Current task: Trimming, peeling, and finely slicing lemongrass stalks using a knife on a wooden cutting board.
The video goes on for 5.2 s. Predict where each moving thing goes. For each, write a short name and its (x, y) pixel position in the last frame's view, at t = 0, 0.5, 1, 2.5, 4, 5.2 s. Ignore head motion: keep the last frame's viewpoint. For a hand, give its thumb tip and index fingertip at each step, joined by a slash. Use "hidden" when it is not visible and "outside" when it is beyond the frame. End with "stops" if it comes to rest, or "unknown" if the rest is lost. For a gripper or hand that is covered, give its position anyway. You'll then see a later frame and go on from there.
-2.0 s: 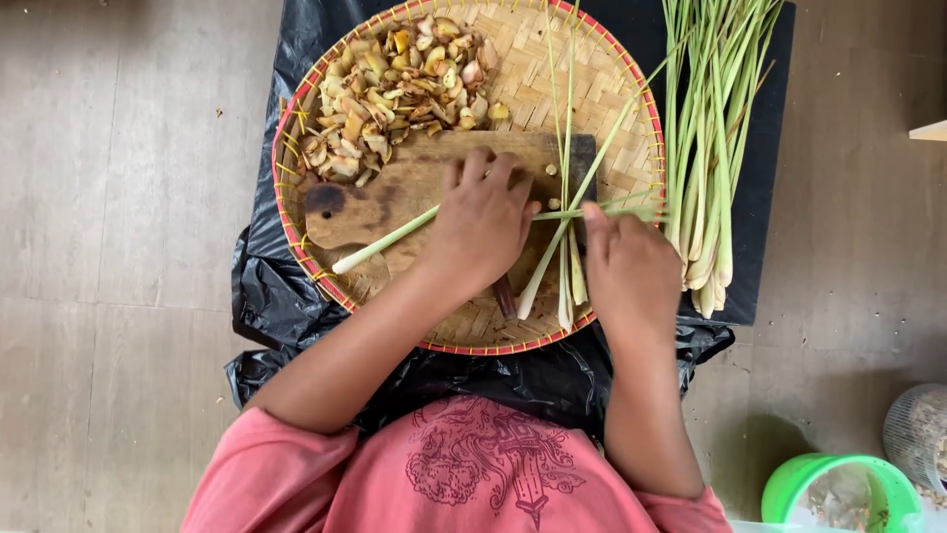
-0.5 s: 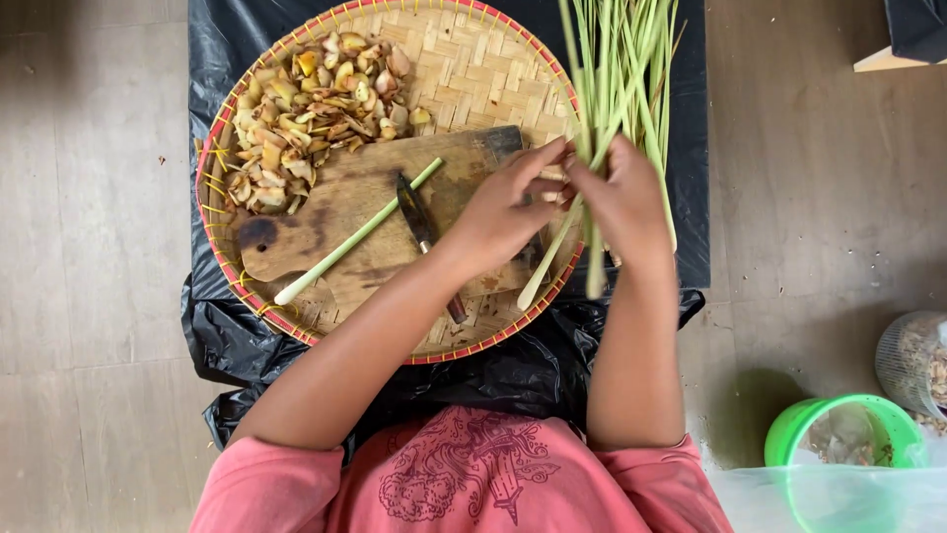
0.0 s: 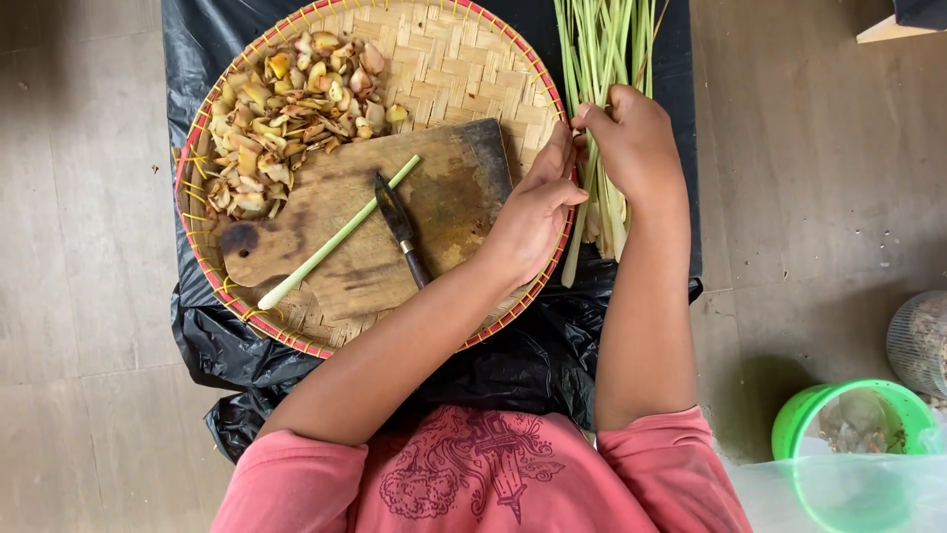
trimmed lemongrass stalk: (339, 234) (339, 234) (339, 234) (401, 166) (347, 235) (387, 268)
small knife with dark handle: (405, 243) (405, 243) (405, 243) (477, 200) (451, 218) (425, 222)
left hand: (577, 195)/(563, 125) (593, 256)/(586, 184) (600, 267)/(592, 194) (400, 180)/(409, 167) (396, 216)/(415, 190) (404, 211)/(407, 174)
right hand: (588, 105)/(619, 131) (589, 117)/(594, 62) (585, 114)/(573, 97) (469, 224)/(473, 199) (462, 236)/(459, 193) (437, 248)/(433, 190)

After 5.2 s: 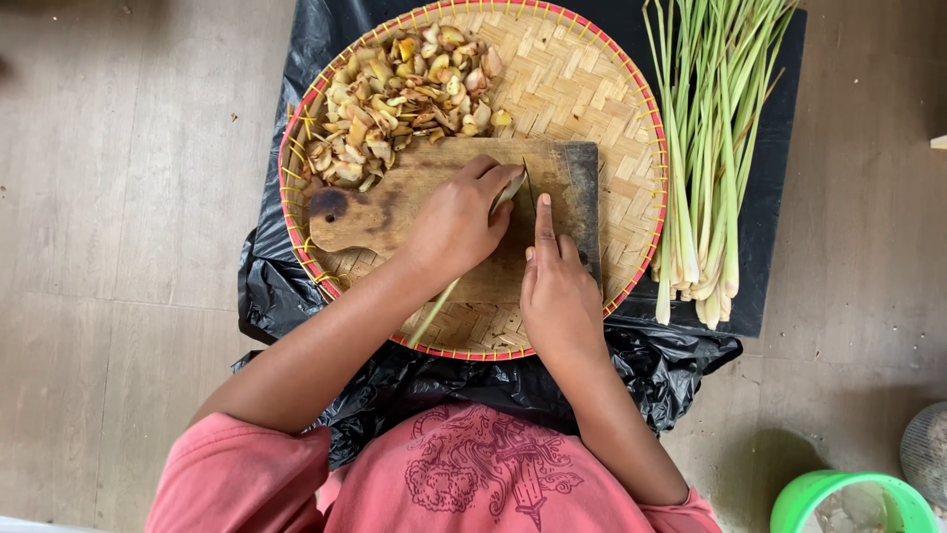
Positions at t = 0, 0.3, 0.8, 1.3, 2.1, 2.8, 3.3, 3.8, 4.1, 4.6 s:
small knife with dark handle: (537, 225) (538, 227) (531, 226) (531, 238) (537, 244) (528, 238) (527, 219) (535, 236) (533, 237) (541, 245)
left hand: (505, 210)/(517, 175) (505, 208)/(518, 184) (507, 208)/(517, 185) (503, 208)/(518, 187) (499, 211)/(512, 183) (502, 211)/(514, 193) (506, 208)/(517, 192) (507, 213)/(516, 194) (507, 216)/(517, 196) (514, 218)/(524, 196)
right hand: (536, 252)/(545, 196) (537, 263)/(542, 200) (528, 264)/(532, 201) (532, 272)/(532, 213) (540, 275)/(537, 214) (532, 273)/(530, 210) (527, 254)/(528, 194) (537, 275)/(534, 212) (534, 277)/(533, 210) (540, 281)/(544, 218)

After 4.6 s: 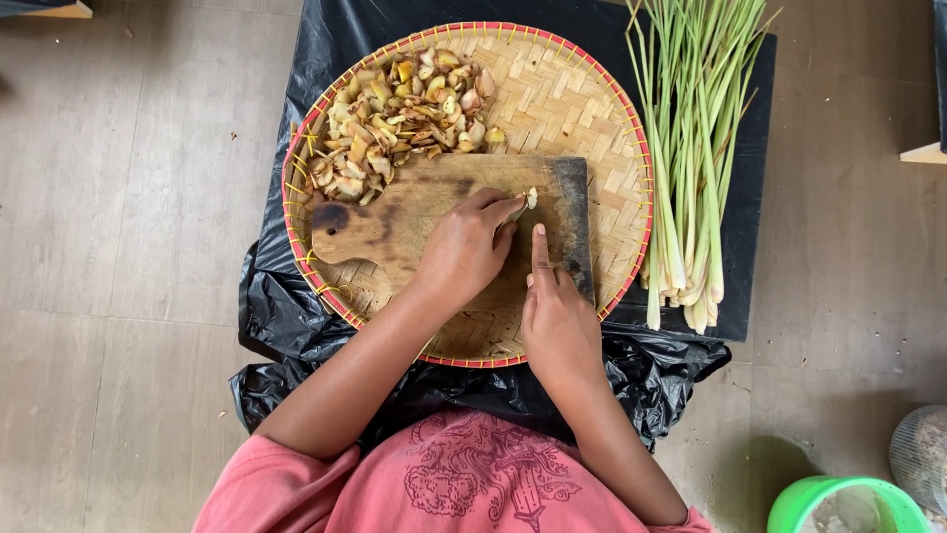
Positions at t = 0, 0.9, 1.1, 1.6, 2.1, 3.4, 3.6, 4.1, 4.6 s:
small knife with dark handle: (537, 255) (535, 255) (534, 250) (535, 256) (533, 250) (528, 234) (533, 261) (533, 256) (529, 240)
right hand: (537, 289)/(539, 229) (533, 292)/(537, 228) (533, 288)/(536, 227) (532, 294)/(535, 238) (533, 291)/(534, 229) (527, 266)/(528, 208) (535, 307)/(536, 243) (534, 293)/(533, 234) (530, 272)/(529, 215)

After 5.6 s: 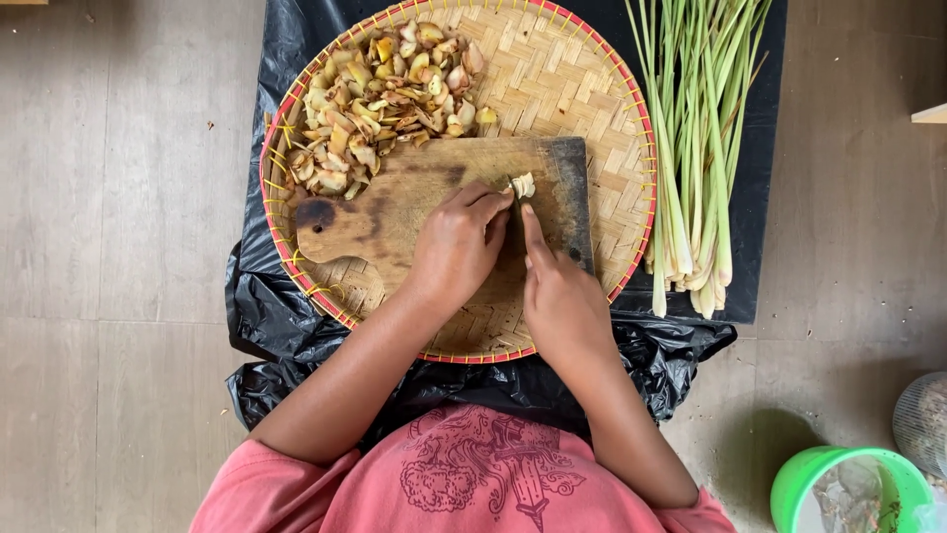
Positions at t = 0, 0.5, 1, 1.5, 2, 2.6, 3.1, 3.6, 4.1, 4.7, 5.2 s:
small knife with dark handle: (530, 237) (536, 243) (529, 240) (533, 251) (526, 229) (534, 250) (536, 242) (543, 257) (540, 255) (531, 241) (539, 261)
left hand: (505, 216)/(511, 205) (504, 216)/(508, 206) (502, 215)/(506, 205) (504, 218)/(507, 208) (505, 212)/(507, 209) (504, 218)/(507, 210) (504, 215)/(507, 208) (496, 235)/(511, 206) stops
right hand: (536, 272)/(525, 211) (547, 283)/(530, 220) (536, 278)/(522, 216) (540, 290)/(528, 226) (528, 261)/(520, 200) (549, 289)/(528, 223) (547, 271)/(524, 219) (556, 289)/(538, 227) (553, 289)/(535, 224) (540, 275)/(519, 210) (551, 298)/(532, 239)

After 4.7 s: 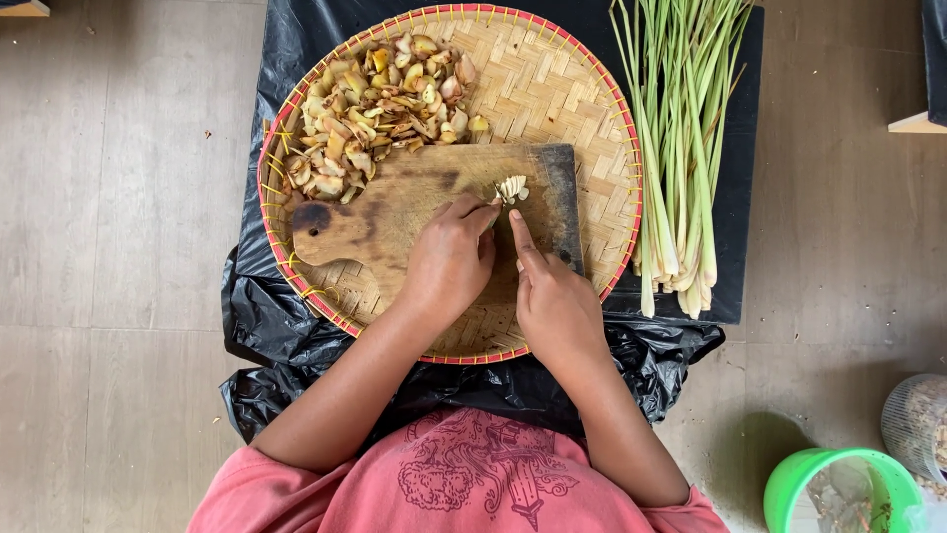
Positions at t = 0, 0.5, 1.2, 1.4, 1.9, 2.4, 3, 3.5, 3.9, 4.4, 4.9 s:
small knife with dark handle: (522, 243) (530, 262) (515, 230) (525, 254) (523, 255) (520, 249) (523, 260) (516, 258) (520, 261) (525, 266) (516, 242)
right hand: (532, 276)/(511, 213) (542, 297)/(524, 241) (522, 258)/(505, 198) (536, 285)/(518, 228) (533, 289)/(518, 228) (528, 279)/(510, 225) (533, 297)/(518, 235) (520, 288)/(509, 228) (526, 292)/(513, 233) (536, 300)/(517, 239) (524, 270)/(505, 212)

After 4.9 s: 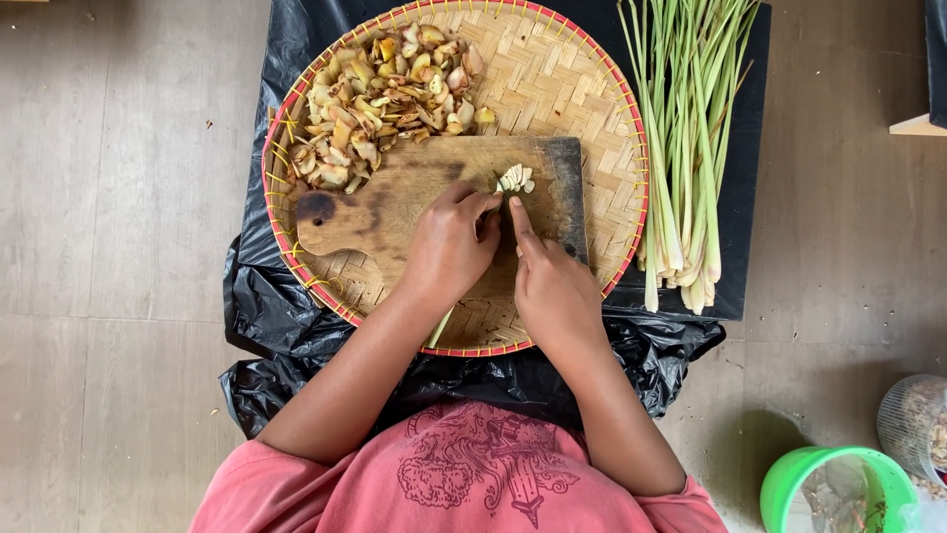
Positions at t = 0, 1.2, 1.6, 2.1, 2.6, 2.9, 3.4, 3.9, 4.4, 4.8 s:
small knife with dark handle: (522, 232) (516, 220) (538, 259) (519, 240) (531, 262) (522, 253) (520, 242) (524, 254) (520, 250) (528, 263)
right hand: (530, 261)/(512, 202) (525, 256)/(507, 194) (548, 292)/(530, 233) (522, 276)/(512, 215) (539, 298)/(526, 237) (529, 288)/(518, 226) (524, 276)/(509, 219) (531, 288)/(519, 226) (524, 280)/(513, 228) (533, 292)/(520, 231)

